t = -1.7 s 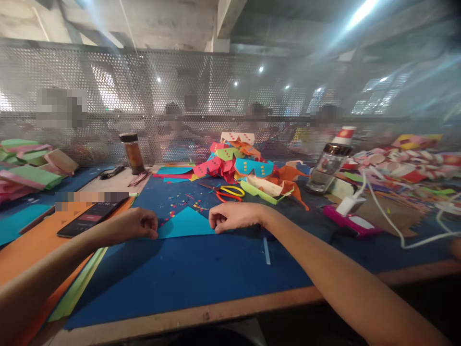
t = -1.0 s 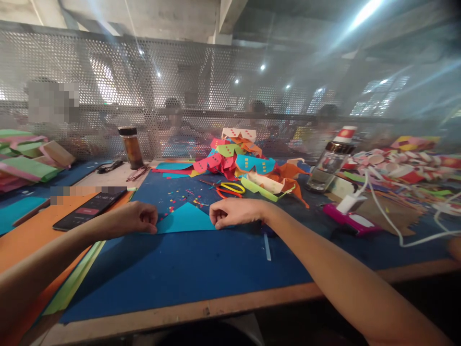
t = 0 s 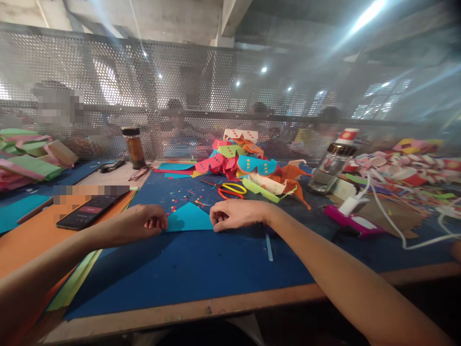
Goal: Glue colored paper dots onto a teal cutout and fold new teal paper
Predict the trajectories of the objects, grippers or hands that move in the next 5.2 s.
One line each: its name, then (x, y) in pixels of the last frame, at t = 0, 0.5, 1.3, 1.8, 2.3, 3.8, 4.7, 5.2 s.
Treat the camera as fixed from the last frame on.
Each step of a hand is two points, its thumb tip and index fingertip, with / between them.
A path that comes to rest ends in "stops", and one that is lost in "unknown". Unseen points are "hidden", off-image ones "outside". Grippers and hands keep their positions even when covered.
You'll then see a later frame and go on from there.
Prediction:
left hand: (158, 229)/(163, 231) (166, 228)/(163, 233) (163, 230)/(185, 233) (163, 230)/(182, 235) (164, 228)/(183, 233) (177, 225)/(175, 229) (171, 226)/(175, 229) (169, 228)/(173, 229)
right hand: (216, 232)/(216, 228) (211, 233)/(215, 227) (197, 229)/(186, 231) (196, 230)/(187, 231) (197, 229)/(187, 230) (192, 227)/(192, 226) (200, 228)/(194, 227) (206, 229)/(196, 227)

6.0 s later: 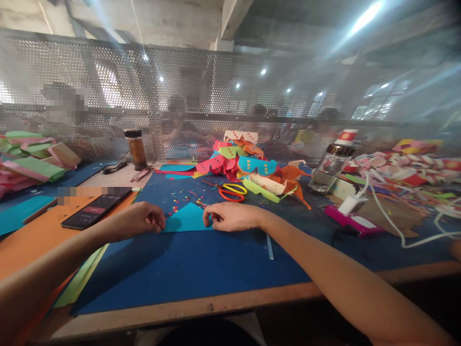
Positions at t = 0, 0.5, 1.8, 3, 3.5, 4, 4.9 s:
left hand: (160, 229)/(162, 230) (154, 230)/(156, 231) (154, 231)/(153, 231) (169, 229)/(165, 228) (171, 228)/(169, 232) (171, 226)/(168, 230) (172, 224)/(167, 226)
right hand: (219, 227)/(207, 227) (227, 226)/(217, 226) (236, 227)/(224, 226) (206, 231)/(206, 228) (207, 229)/(206, 227) (206, 229)/(209, 228) (205, 224)/(208, 226)

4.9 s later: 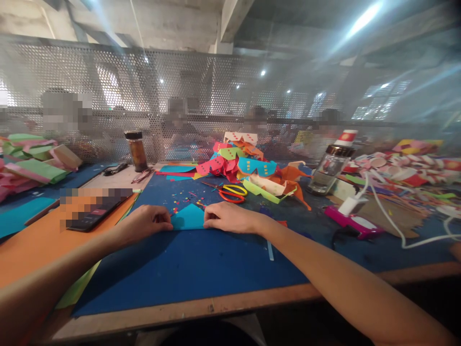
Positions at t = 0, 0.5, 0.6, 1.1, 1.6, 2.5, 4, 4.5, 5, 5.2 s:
left hand: (172, 225)/(167, 227) (170, 225)/(169, 227) (169, 224)/(169, 228) (166, 226)/(166, 228) (166, 224)/(160, 227) (162, 224)/(167, 228) (166, 225)/(183, 232) (165, 226)/(185, 230) (163, 226)/(187, 229) (163, 226)/(188, 228)
right hand: (205, 225)/(208, 227) (206, 225)/(207, 225) (206, 226)/(207, 225) (206, 226)/(207, 226) (206, 226)/(206, 226) (207, 226)/(207, 226) (207, 224)/(204, 226) (198, 228)/(189, 229) stops

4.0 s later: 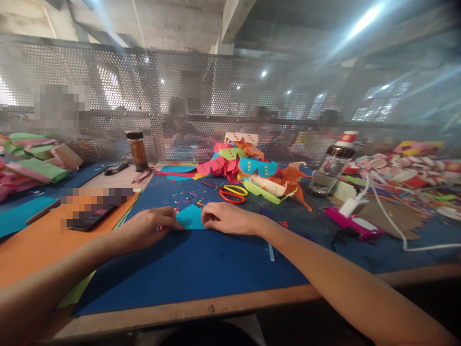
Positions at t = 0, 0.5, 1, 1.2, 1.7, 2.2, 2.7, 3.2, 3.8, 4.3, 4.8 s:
left hand: (167, 225)/(183, 232) (166, 226)/(186, 231) (164, 226)/(188, 229) (164, 226)/(189, 228) (162, 227)/(188, 230) (181, 227)/(188, 231) (183, 228)/(189, 231) (180, 228)/(189, 231) stops
right hand: (208, 224)/(205, 227) (199, 229)/(190, 229) (199, 228)/(190, 231) (200, 226)/(190, 230) (200, 226)/(192, 230) (195, 225)/(193, 228) (194, 225)/(192, 226) (199, 226)/(198, 226) (211, 226)/(208, 227) (221, 225)/(218, 226) (229, 227)/(221, 226)

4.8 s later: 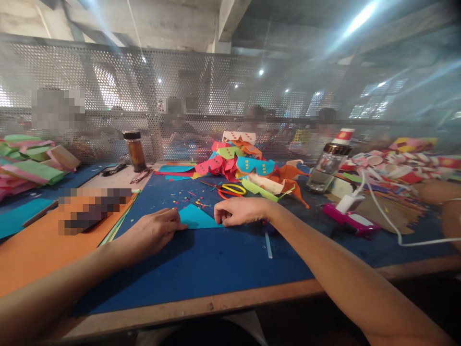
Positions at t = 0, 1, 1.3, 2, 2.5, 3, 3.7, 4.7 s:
folded teal paper: (193, 218) (191, 218) (191, 219) (190, 218) (188, 219) (187, 201) (197, 207) (196, 232)
left hand: (175, 226)/(186, 230) (153, 222)/(160, 232) (144, 221)/(153, 230) (144, 221)/(149, 227) (166, 214)/(170, 218) (190, 212)/(191, 216) (195, 212)/(187, 221) (186, 223)/(181, 229)
right hand: (227, 225)/(219, 225) (227, 225)/(219, 225) (227, 225)/(219, 225) (226, 226)/(219, 225) (205, 228)/(209, 226) (195, 207)/(201, 210) (203, 188)/(203, 182) (201, 207)/(206, 209)

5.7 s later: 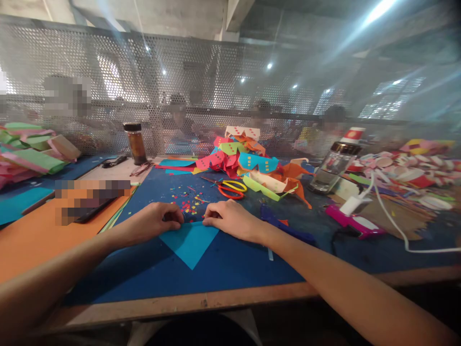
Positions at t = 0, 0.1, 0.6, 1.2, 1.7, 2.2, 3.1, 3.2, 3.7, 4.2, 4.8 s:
folded teal paper: (191, 241) (191, 240) (192, 241) (191, 242) (190, 231) (189, 228) (192, 233) stops
left hand: (179, 224)/(182, 226) (178, 224)/(182, 225) (178, 224)/(189, 231) (185, 233)/(188, 236) (182, 234)/(181, 238) (182, 228)/(181, 227) (178, 243)/(188, 242) stops
right hand: (203, 222)/(206, 224) (203, 222)/(207, 224) (203, 223)/(208, 221) (189, 261)/(191, 235) (196, 249)/(194, 233) (193, 231)/(201, 232) (192, 235)/(205, 234) (192, 235)/(206, 234) (193, 235)/(206, 235) (193, 236)/(206, 235) (194, 239)/(200, 233)

